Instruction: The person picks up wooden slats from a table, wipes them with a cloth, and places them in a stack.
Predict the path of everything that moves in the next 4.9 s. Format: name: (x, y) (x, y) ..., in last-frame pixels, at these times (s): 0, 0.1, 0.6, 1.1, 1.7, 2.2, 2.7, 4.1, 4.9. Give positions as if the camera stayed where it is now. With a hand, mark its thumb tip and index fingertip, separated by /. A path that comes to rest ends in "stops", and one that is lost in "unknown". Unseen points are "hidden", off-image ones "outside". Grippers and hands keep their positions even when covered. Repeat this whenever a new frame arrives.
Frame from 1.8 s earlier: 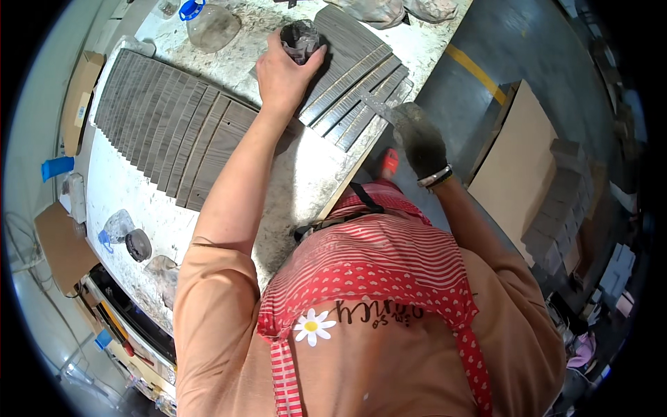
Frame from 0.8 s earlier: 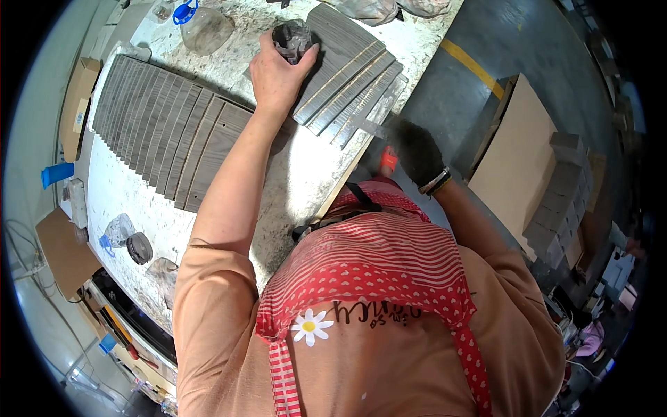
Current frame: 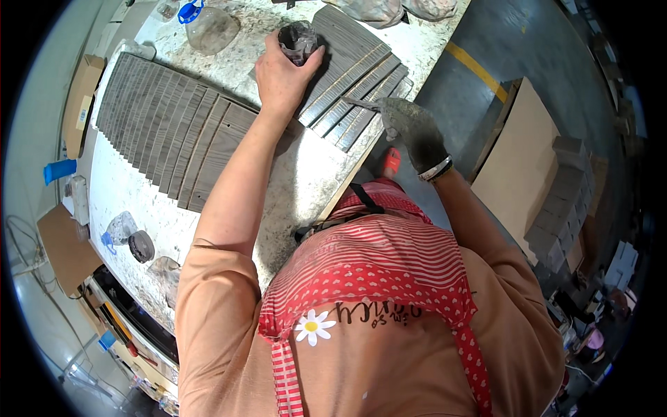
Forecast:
flat metal scraper blade: (362, 103) (359, 106) (360, 111) (346, 131) (348, 132) (340, 131) (357, 124) (343, 148) (359, 123)
right hand: (384, 116)/(375, 109) (381, 120)/(374, 105) (381, 121)/(373, 110) (371, 130)/(366, 116) (373, 129)/(368, 119) (364, 137)/(362, 124) (377, 129)/(375, 125) (366, 151)/(369, 149) (386, 127)/(387, 126)

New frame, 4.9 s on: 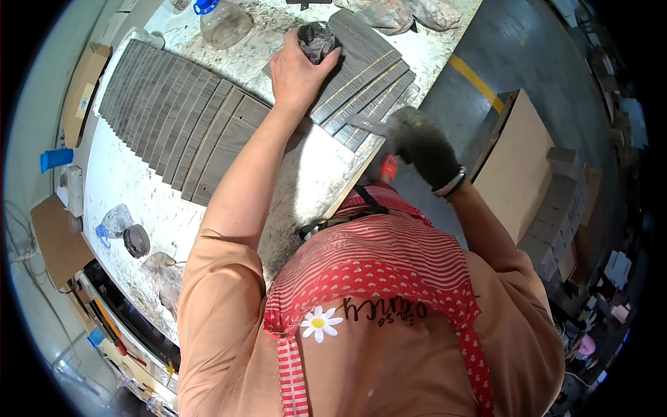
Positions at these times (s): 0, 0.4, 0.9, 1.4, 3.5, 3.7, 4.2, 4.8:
small tub of gray putty: (316, 42) (321, 43) (345, 98) (334, 107) (324, 34) (324, 35) (322, 35) (319, 37)
flat metal scraper blade: (368, 125) (383, 127) (357, 97) (362, 99) (344, 132) (360, 122) (344, 127) (358, 111)
left hand: (337, 50)/(298, 30) (340, 54)/(308, 30) (343, 109)/(342, 67) (342, 126)/(331, 79) (341, 44)/(308, 22) stops
right hand: (394, 130)/(394, 129) (397, 132)/(398, 126) (384, 102)/(365, 84) (395, 103)/(392, 104) (369, 138)/(364, 130) (376, 137)/(370, 127) (371, 136)/(363, 125) (384, 118)/(380, 111)

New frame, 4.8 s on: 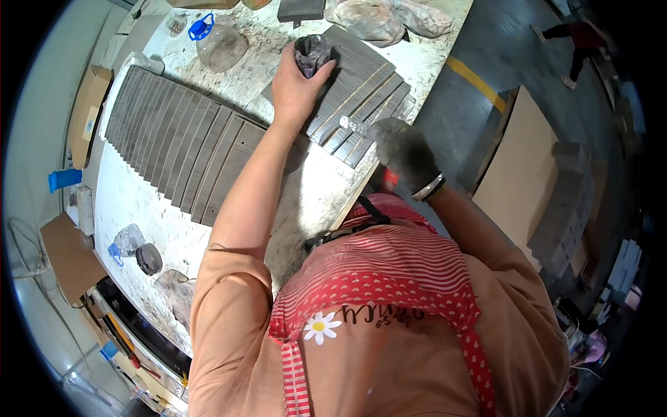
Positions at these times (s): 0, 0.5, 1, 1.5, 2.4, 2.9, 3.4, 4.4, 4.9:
flat metal scraper blade: (356, 126) (384, 104) (387, 105) (343, 152) (339, 147) (361, 122) (380, 107) (402, 89) (393, 89)
right hand: (383, 131)/(378, 125) (396, 118)/(391, 114) (399, 120)/(392, 113) (366, 161)/(359, 154) (366, 157)/(361, 149) (388, 133)/(380, 121) (403, 117)/(396, 107) (418, 107)/(413, 94) (410, 102)/(406, 99)

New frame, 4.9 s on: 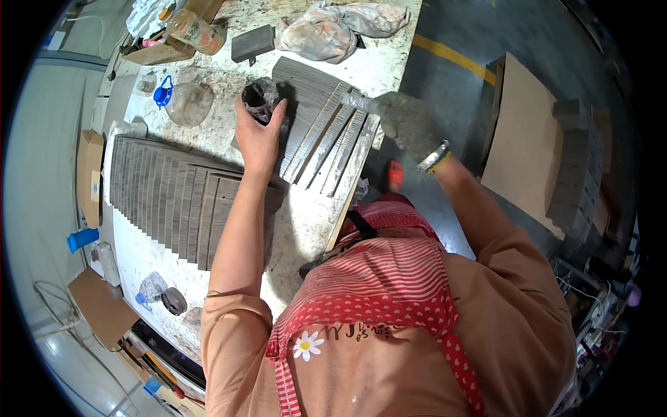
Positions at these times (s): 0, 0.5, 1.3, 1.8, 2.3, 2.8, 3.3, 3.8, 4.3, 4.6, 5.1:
small tub of gray putty: (261, 99) (261, 99) (264, 98) (263, 99) (264, 97) (264, 97) (261, 99) (271, 92) (255, 241) (248, 263) (257, 262)
flat metal scraper blade: (360, 102) (364, 92) (367, 92) (345, 124) (378, 89) (383, 102) (384, 120) (409, 86) (309, 127) (228, 198) (221, 226)
left hand: (285, 101)/(253, 93) (286, 101)/(253, 92) (288, 100)/(255, 93) (287, 99)/(254, 92) (287, 98)/(254, 90) (288, 98)/(253, 90) (285, 100)/(251, 96) (291, 96)/(249, 85) (272, 237)/(234, 229) (265, 263)/(231, 252) (272, 263)/(238, 251)
right hand: (379, 112)/(376, 109) (381, 93)/(379, 95) (384, 105)/(379, 99) (375, 127)/(363, 113) (388, 99)/(387, 103) (396, 117)/(392, 110) (405, 124)/(397, 115) (425, 85)/(418, 92) (331, 131)/(326, 129) (256, 195)/(244, 193) (244, 217)/(225, 214)

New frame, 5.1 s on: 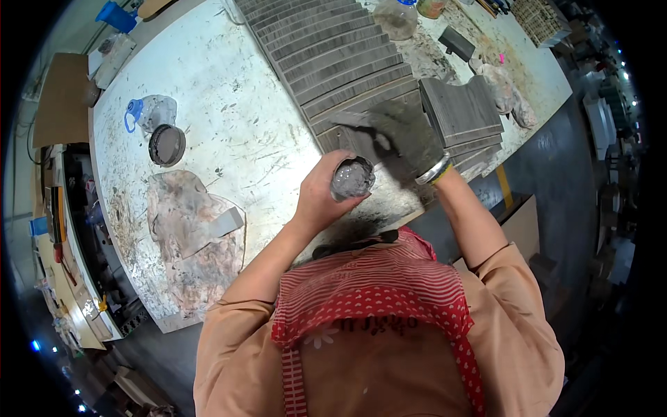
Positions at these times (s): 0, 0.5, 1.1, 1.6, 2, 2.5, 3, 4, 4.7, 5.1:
small tub of gray putty: (352, 178) (359, 177) (374, 170) (375, 175) (375, 176) stops
flat metal scraper blade: (351, 119) (380, 105) (370, 99) (366, 112) (393, 99) (375, 107) (392, 100) (382, 108) (376, 112) (399, 106)
left hand: (361, 190)/(350, 153) (366, 191)/(357, 150) (380, 187)/(372, 145) (380, 189)/(375, 151) (377, 190)/(375, 152) (377, 190)/(374, 151) (378, 189)/(376, 151) (377, 189)/(375, 154) (373, 192)/(376, 155) (373, 195)/(375, 157)
right hand: (384, 132)/(372, 114) (401, 124)/(392, 109) (400, 115)/(389, 100) (393, 116)/(384, 106) (409, 108)/(403, 98) (404, 112)/(397, 102) (412, 112)/(407, 102) (402, 116)/(397, 107) (404, 116)/(398, 118) (410, 114)/(405, 113)

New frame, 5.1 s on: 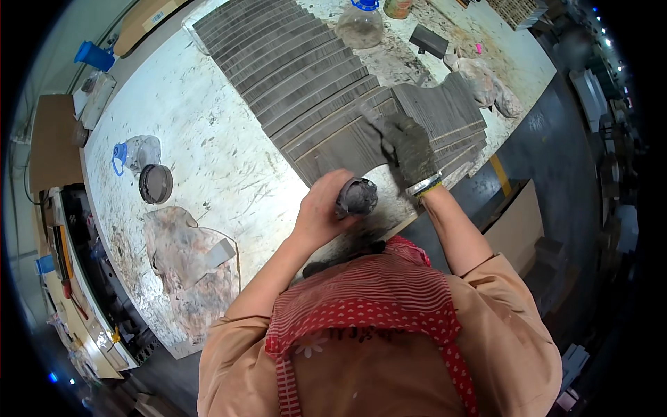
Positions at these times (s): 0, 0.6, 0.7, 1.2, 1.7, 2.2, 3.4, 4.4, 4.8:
small tub of gray putty: (356, 197) (356, 197) (355, 197) (355, 198) (357, 197) (356, 197) (355, 196) (353, 200) (280, 199)
flat metal scraper blade: (373, 118) (387, 105) (393, 95) (387, 107) (399, 103) (404, 108) (367, 126) (350, 130) (331, 126)
left hand: (356, 211)/(353, 174) (359, 210)/(353, 173) (360, 211)/(352, 173) (356, 209)/(351, 173) (357, 209)/(353, 173) (357, 209)/(352, 173) (358, 209)/(352, 173) (359, 214)/(347, 177) (304, 210)/(272, 173)
right hand: (385, 124)/(380, 123) (397, 115)/(391, 118) (405, 111)/(398, 114) (396, 125)/(393, 124) (404, 125)/(401, 126) (406, 134)/(406, 130) (386, 133)/(379, 136) (372, 146)/(364, 130) (361, 168)/(348, 150)

